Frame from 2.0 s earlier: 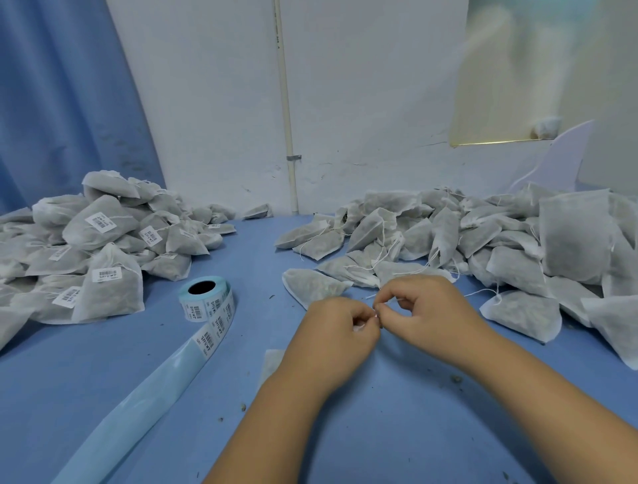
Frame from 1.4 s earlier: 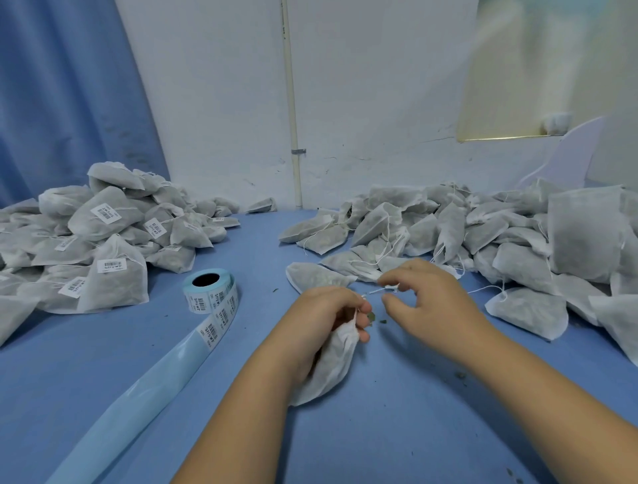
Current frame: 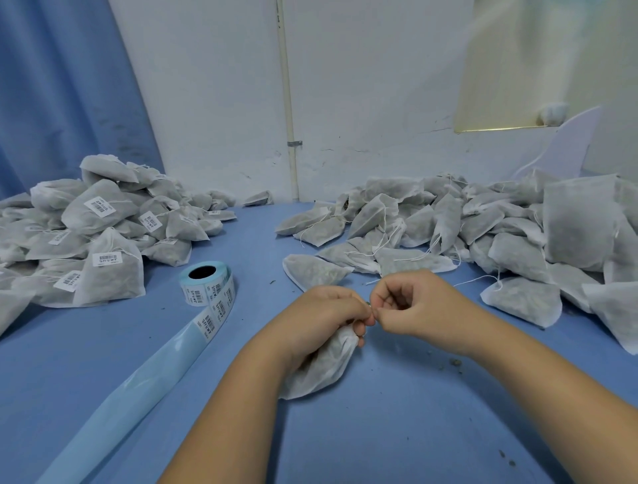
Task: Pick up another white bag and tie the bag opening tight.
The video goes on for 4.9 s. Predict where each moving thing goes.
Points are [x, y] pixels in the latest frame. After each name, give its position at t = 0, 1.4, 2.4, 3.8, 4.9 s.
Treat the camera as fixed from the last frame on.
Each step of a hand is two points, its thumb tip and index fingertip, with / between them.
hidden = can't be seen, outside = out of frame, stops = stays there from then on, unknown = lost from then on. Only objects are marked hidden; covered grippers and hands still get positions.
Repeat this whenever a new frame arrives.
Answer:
left hand: [373, 318]/[374, 327] [372, 304]/[370, 318] [362, 292]/[359, 312] [365, 306]/[372, 318] [365, 302]/[356, 319]
right hand: [372, 319]/[372, 322] [378, 307]/[373, 308] [367, 305]/[358, 308] [363, 309]/[372, 320] [357, 306]/[367, 300]

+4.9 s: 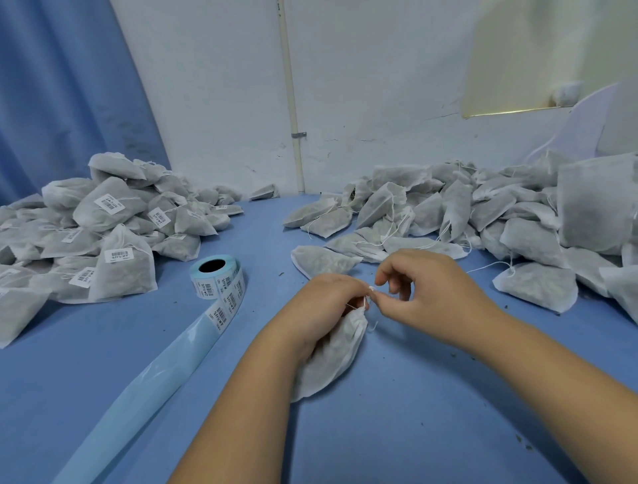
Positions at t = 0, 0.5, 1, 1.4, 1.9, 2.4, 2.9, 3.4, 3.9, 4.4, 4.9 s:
white drawstring bag: [331, 356] [332, 356] [334, 360] [323, 360] [326, 360] [320, 355] [320, 355] [331, 354] [346, 366] [346, 319] [360, 313]
left hand: [375, 290]/[367, 307] [372, 291]/[366, 308] [379, 298]/[382, 305] [381, 278]/[385, 299] [382, 281]/[386, 305] [372, 270]/[375, 293] [372, 277]/[372, 302] [365, 268]/[360, 310] [384, 315]/[353, 327] [337, 258]/[332, 285] [362, 266]/[354, 282]
right hand: [367, 294]/[377, 288] [368, 296]/[375, 294] [385, 294]/[389, 298] [402, 278]/[402, 285] [390, 270]/[400, 275] [399, 274]/[418, 276] [406, 286]/[423, 282] [418, 269]/[431, 268] [427, 258]/[431, 263] [371, 298]/[377, 300] [374, 302]/[374, 301]

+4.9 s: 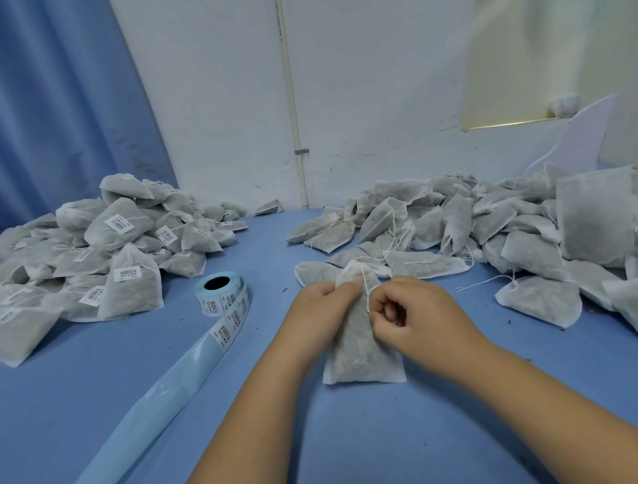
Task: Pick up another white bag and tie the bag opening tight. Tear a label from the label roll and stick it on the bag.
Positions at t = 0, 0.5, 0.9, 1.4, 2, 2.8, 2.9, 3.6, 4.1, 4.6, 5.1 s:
white drawstring bag: [361, 331] [359, 326] [281, 308] [143, 343] [139, 352] [150, 361] [152, 361] [171, 360] [173, 360] [174, 359] [201, 329]
white barcode label: [222, 333] [222, 333] [222, 333] [222, 333] [222, 333] [230, 331] [230, 332] hidden hidden [243, 333] [301, 309]
left hand: [362, 284]/[355, 300] [365, 306]/[368, 307] [275, 288]/[287, 286] [152, 321]/[174, 309] [146, 329]/[165, 323] [157, 339]/[181, 332] [159, 339]/[186, 335] [170, 344]/[200, 335] [169, 341]/[202, 332] [169, 340]/[202, 332] [192, 312]/[220, 301]
right hand: [374, 319]/[375, 319] [374, 317]/[363, 315] [358, 321]/[348, 320] [269, 346]/[230, 361] [220, 342]/[209, 338] [212, 341]/[209, 338] [209, 340]/[206, 338] [207, 336]/[217, 342] [209, 332]/[222, 342] [236, 334]/[244, 344] [303, 309]/[296, 322]

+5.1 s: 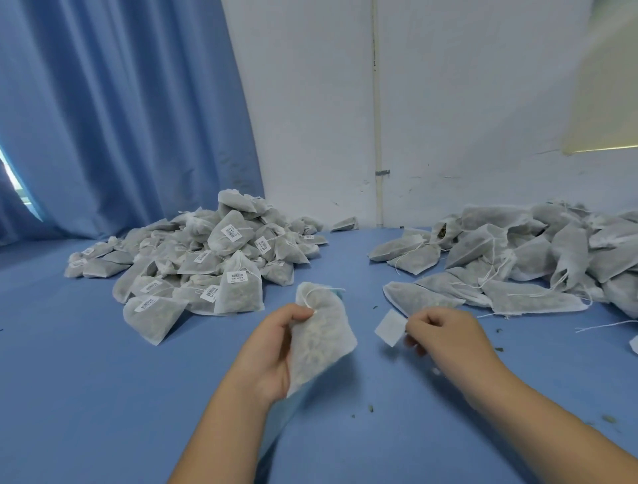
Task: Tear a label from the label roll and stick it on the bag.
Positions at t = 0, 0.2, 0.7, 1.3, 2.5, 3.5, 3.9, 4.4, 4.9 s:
white drawstring bag: [321, 335] [362, 352] [385, 370] [381, 376] [390, 374] [399, 387] [373, 361] [236, 332] [139, 277]
white barcode label: [392, 327] [418, 308] [407, 323] [384, 339] [390, 333] [383, 348] [355, 322] [247, 301] [149, 261]
left hand: [317, 319]/[334, 312] [355, 336]/[366, 329] [375, 344]/[376, 343] [385, 342]/[378, 339] [383, 327]/[390, 332] [388, 331]/[396, 340] [347, 301]/[359, 316] [244, 333]/[257, 348] [150, 276]/[156, 286]
right hand: [411, 329]/[405, 341] [438, 313]/[431, 320] [422, 326]/[424, 340] [389, 340]/[384, 343] [388, 334]/[397, 316] [382, 338]/[394, 361] [361, 367]/[365, 357] [251, 329]/[259, 343] [231, 334]/[230, 345]

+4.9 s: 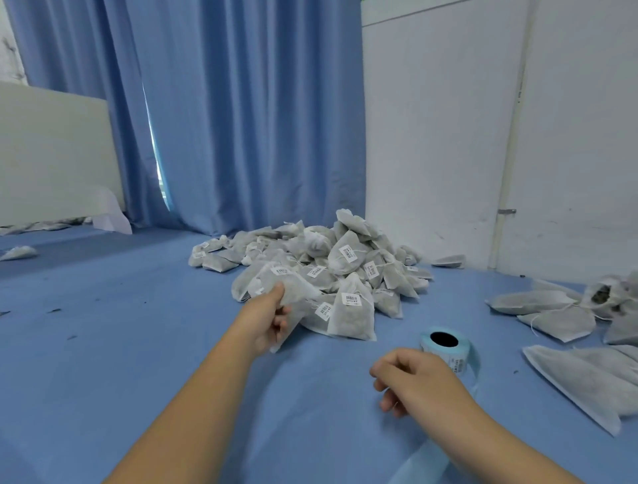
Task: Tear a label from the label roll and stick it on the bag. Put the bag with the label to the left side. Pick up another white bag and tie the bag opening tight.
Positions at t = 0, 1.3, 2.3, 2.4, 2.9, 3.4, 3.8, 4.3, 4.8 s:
white drawstring bag: [284, 286] [358, 317] hidden hidden hidden hidden hidden hidden hidden
left hand: [283, 285]/[287, 296] outside outside outside outside outside outside outside outside
right hand: [373, 369]/[372, 381] outside outside outside outside outside outside outside outside

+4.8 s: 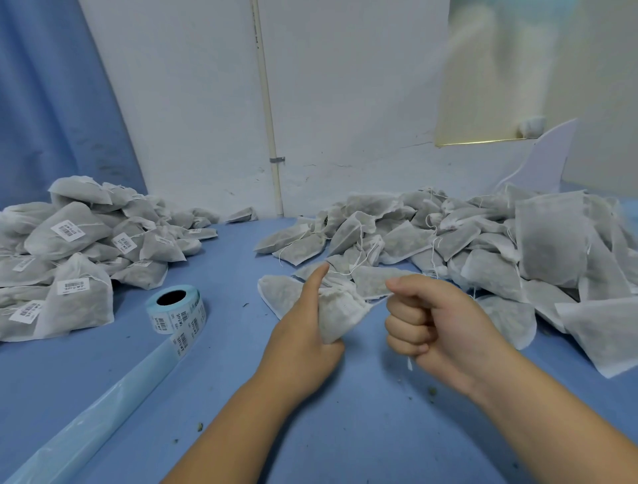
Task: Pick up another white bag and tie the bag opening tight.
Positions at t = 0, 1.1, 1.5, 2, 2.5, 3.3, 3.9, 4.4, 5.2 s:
white drawstring bag: [339, 310] [335, 370] [321, 353] [363, 369] [341, 357] [324, 384] [331, 386] [322, 388] [324, 404]
left hand: [330, 339]/[336, 265] [435, 305]/[426, 299] [393, 316]/[399, 348] [387, 319]/[400, 338] [367, 308]/[380, 314] [346, 288]/[364, 283] [375, 321]/[373, 330] [347, 300]/[361, 313] [360, 323]/[366, 337]
right hand: [389, 288]/[432, 300] [425, 276]/[456, 301] [457, 269]/[474, 291] [427, 281]/[439, 296] [408, 306]/[415, 314] [346, 332]/[352, 344] [383, 303]/[381, 310] [363, 320]/[357, 327] [369, 322]/[369, 330]

